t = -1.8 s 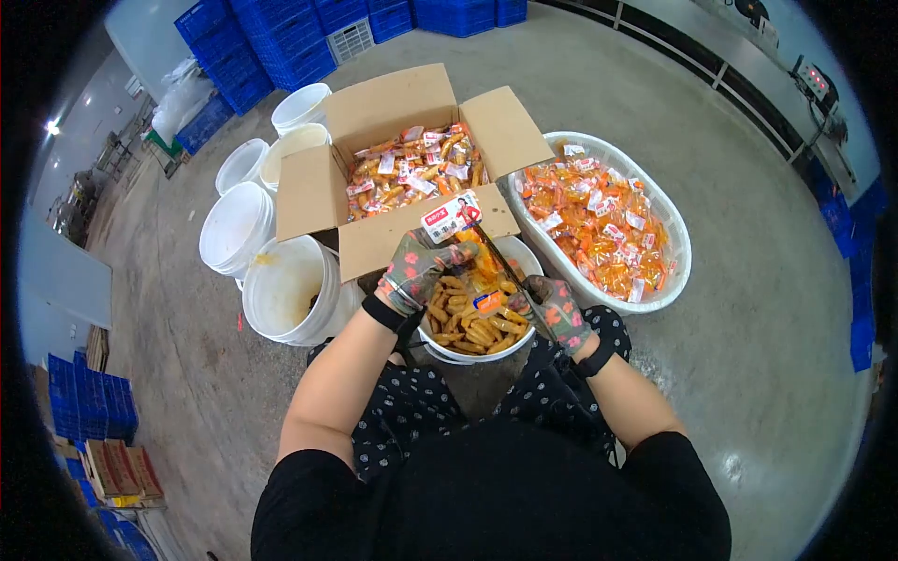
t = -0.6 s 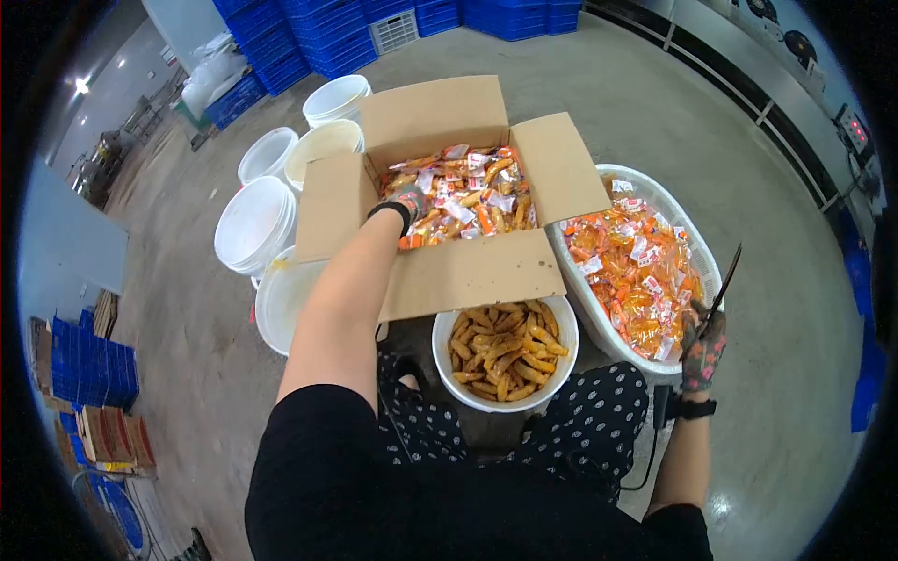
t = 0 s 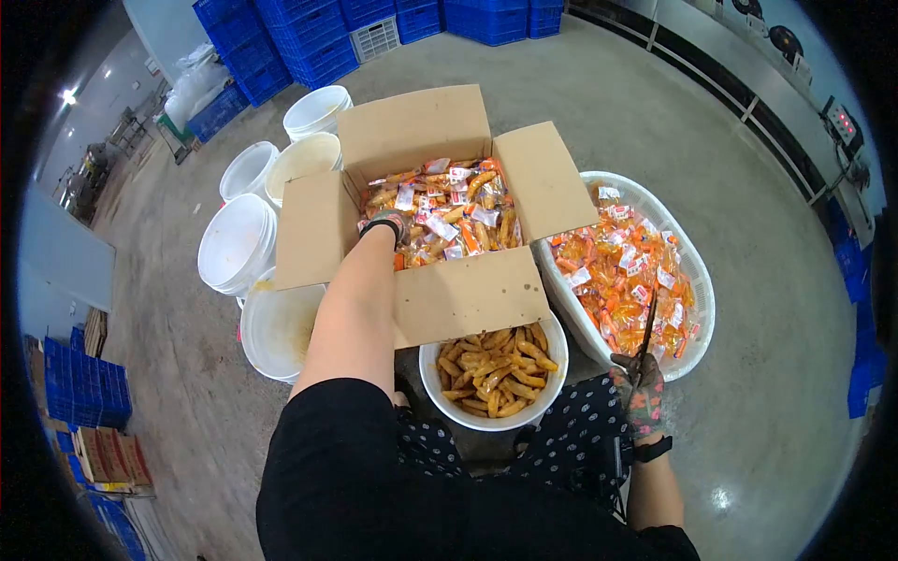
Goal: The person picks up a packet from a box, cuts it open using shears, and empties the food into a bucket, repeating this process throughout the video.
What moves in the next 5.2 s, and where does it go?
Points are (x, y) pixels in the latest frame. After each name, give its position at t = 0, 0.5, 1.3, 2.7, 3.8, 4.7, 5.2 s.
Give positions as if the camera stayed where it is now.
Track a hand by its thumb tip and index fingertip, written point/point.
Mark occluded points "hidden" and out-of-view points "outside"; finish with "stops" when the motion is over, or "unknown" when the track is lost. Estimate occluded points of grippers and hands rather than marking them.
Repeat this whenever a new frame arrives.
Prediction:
metal shears: (644, 346) (613, 369) (577, 397) (561, 414) (569, 379) (643, 337) (602, 295)
clear and orange snack packet: hidden (402, 212) (507, 364) (524, 391) (510, 367) hidden hidden
left hand: (404, 242)/(396, 235) (389, 224)/(390, 210) (460, 356)/(471, 323) (501, 387)/(505, 357) (491, 364)/(491, 349) (386, 312)/(390, 306) (336, 151)/(332, 142)
right hand: (617, 371)/(626, 359) (591, 395)/(608, 369) (576, 429)/(584, 413) (559, 433)/(552, 406) (542, 405)/(559, 378) (616, 362)/(622, 362) (571, 319)/(577, 319)

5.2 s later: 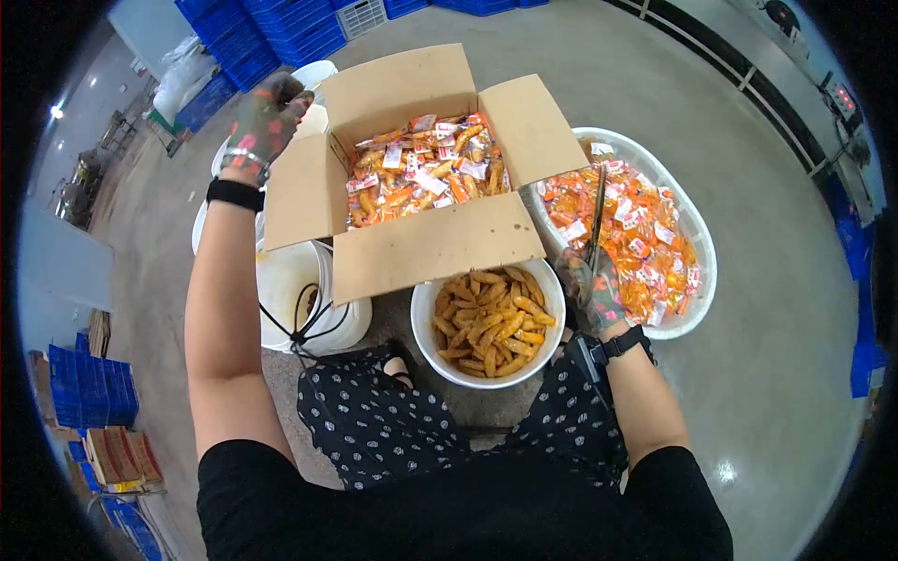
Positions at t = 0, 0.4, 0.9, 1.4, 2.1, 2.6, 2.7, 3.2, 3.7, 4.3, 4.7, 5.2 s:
metal shears: (595, 236) (570, 219) (553, 198) (555, 199) (552, 205) (553, 199) (552, 200) (552, 206) (562, 212) (538, 309) (535, 353) (518, 351)
clear and orange snack packet: hidden hidden hidden hidden hidden hidden hidden hidden (371, 120) (429, 263) (422, 320) (462, 350)
left hand: (313, 101)/(311, 95) (426, 150)/(438, 118) (448, 150)/(439, 119) (428, 200)/(432, 190) (474, 150)/(446, 141) (462, 159)/(445, 153) (448, 183)/(440, 171) (409, 168)/(403, 162) (351, 99)/(349, 101) (363, 240)/(373, 207) (385, 318)/(376, 251) (424, 336)/(432, 301)
right hand: (564, 261)/(571, 263) (561, 236)/(552, 236) (530, 237)/(530, 227) (527, 234)/(528, 216) (531, 237)/(522, 229) (528, 235)/(524, 228) (539, 225)/(530, 223) (552, 225)/(534, 225) (544, 238)/(536, 227) (537, 341)/(535, 308) (539, 377)/(533, 356) (506, 377)/(505, 353)

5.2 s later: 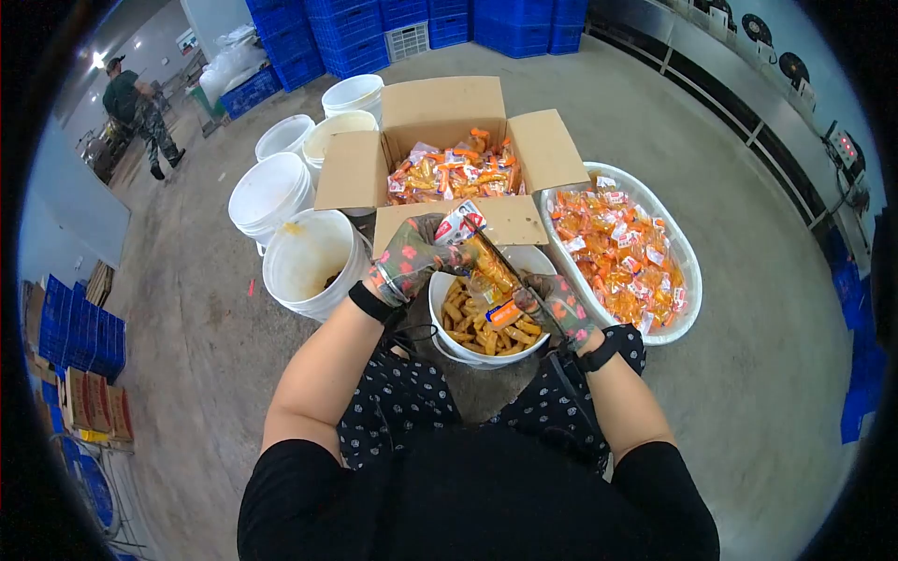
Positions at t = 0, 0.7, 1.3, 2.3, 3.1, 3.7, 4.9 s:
metal shears: (525, 286) (572, 258) (603, 258) (559, 259) (532, 293) (528, 288) (528, 245)
clear and orange snack packet: (485, 266) (474, 282) (551, 255) hidden hidden hidden hidden
clear and orange snack packet: hidden hidden hidden (453, 158) (495, 258) (499, 251) (515, 272)
left hand: (460, 249)/(468, 229) (469, 264)/(476, 253) (458, 192)/(466, 185) (426, 141)/(430, 142) (478, 240)/(485, 228) (483, 245)/(465, 215) (510, 265)/(513, 259)
right hand: (514, 304)/(514, 290) (551, 285)/(564, 260) (589, 264)/(594, 243) (561, 282)/(559, 267) (524, 306)/(529, 293) (522, 308)/(531, 299) (527, 273)/(536, 251)

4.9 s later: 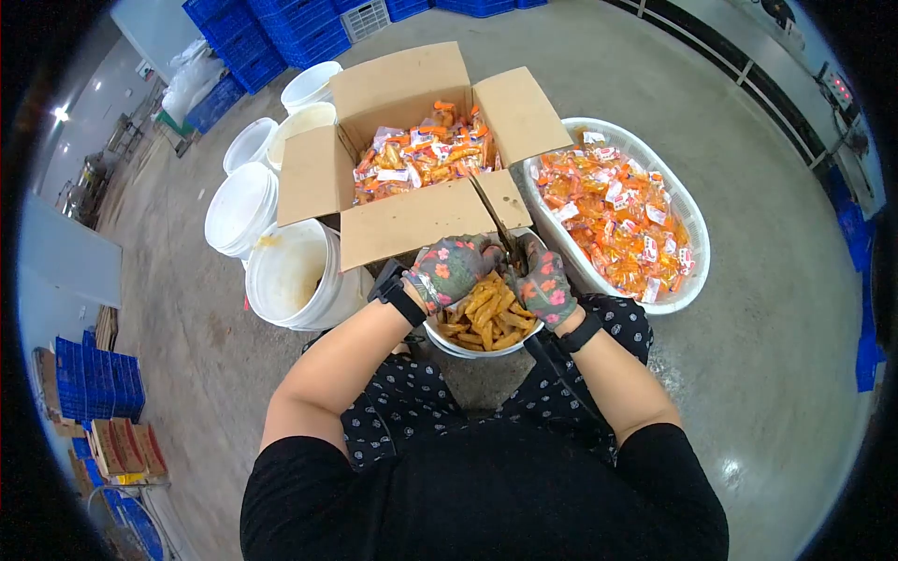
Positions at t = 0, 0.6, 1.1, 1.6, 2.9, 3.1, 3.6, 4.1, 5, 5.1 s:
metal shears: (505, 236) (559, 222) (696, 205) (697, 204) (578, 239) (577, 243) (556, 252) (533, 304) (527, 301) (523, 298)
clear and orange snack packet: (494, 269) (523, 239) hidden hidden hidden hidden hidden hidden hidden hidden
clear and orange snack packet: hidden hidden hidden hidden (490, 269) (494, 273) (480, 270) (458, 247) (488, 285) (491, 292)
left hand: (486, 263)/(490, 254) (488, 240)/(509, 219) (442, 178)/(442, 165) (442, 169)/(444, 163) (444, 245)/(469, 223) (442, 252)/(449, 221) (448, 231)/(456, 213) (412, 226)/(412, 200) (445, 263)/(448, 246) (446, 267)/(457, 253)
right hand: (508, 269)/(515, 242) (532, 247)/(548, 218) (679, 207)/(676, 200) (673, 222)/(673, 209) (541, 294)/(536, 273) (526, 302)/(530, 269) (517, 306)/(524, 274) (525, 334)/(530, 310) (518, 325)/(521, 317) (513, 324)/(518, 307)

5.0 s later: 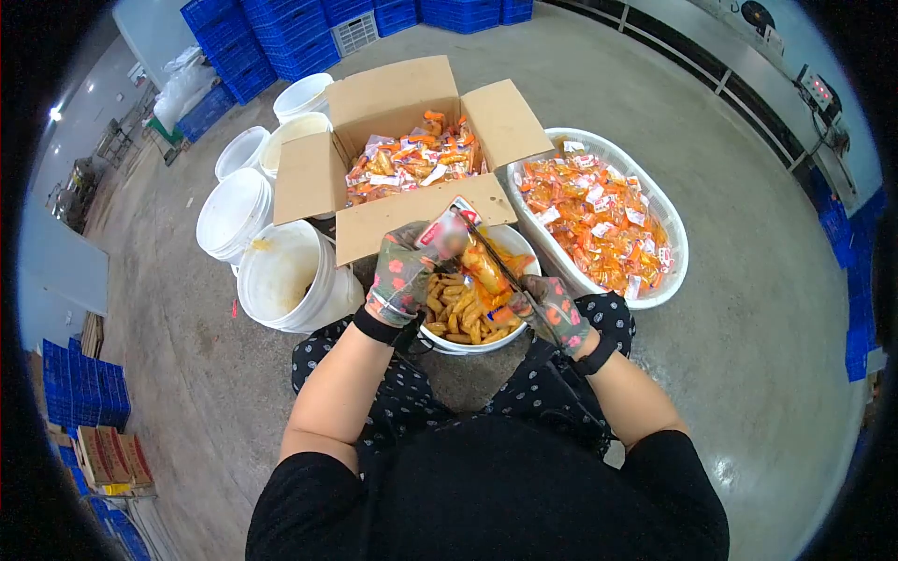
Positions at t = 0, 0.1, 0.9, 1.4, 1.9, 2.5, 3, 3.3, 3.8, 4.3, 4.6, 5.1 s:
metal shears: (516, 285) (513, 281) (552, 243) (659, 209) (581, 221) (544, 261) (550, 260) (539, 270) (522, 277) (519, 282) (540, 258) (530, 252)
clear and orange snack packet: (481, 264) (483, 272) (516, 246) hidden hidden hidden hidden hidden hidden hidden hidden hidden
clear and orange snack packet: hidden hidden hidden hidden (400, 133) (448, 231) (446, 234) (444, 247) (459, 267) (461, 271) (451, 267) (474, 262)
left hand: (443, 242)/(444, 230) (442, 248)/(452, 237) (488, 240)/(496, 228) (380, 189)/(392, 180) (384, 137)/(388, 133) (428, 220)/(435, 215) (413, 237)/(421, 213) (415, 241)/(416, 223) (438, 261)/(442, 221) (435, 256)/(435, 232) (431, 255)/(424, 235) (456, 262)/(441, 256)
right hand: (508, 306)/(511, 301) (504, 304)/(508, 291) (535, 250)/(543, 228) (645, 226)/(651, 219) (570, 240)/(578, 230) (553, 288)/(548, 272) (562, 287)/(557, 277) (556, 294)/(554, 284) (539, 308)/(537, 297) (529, 303)/(535, 297) (540, 287)/(547, 290) (497, 279)/(504, 263)

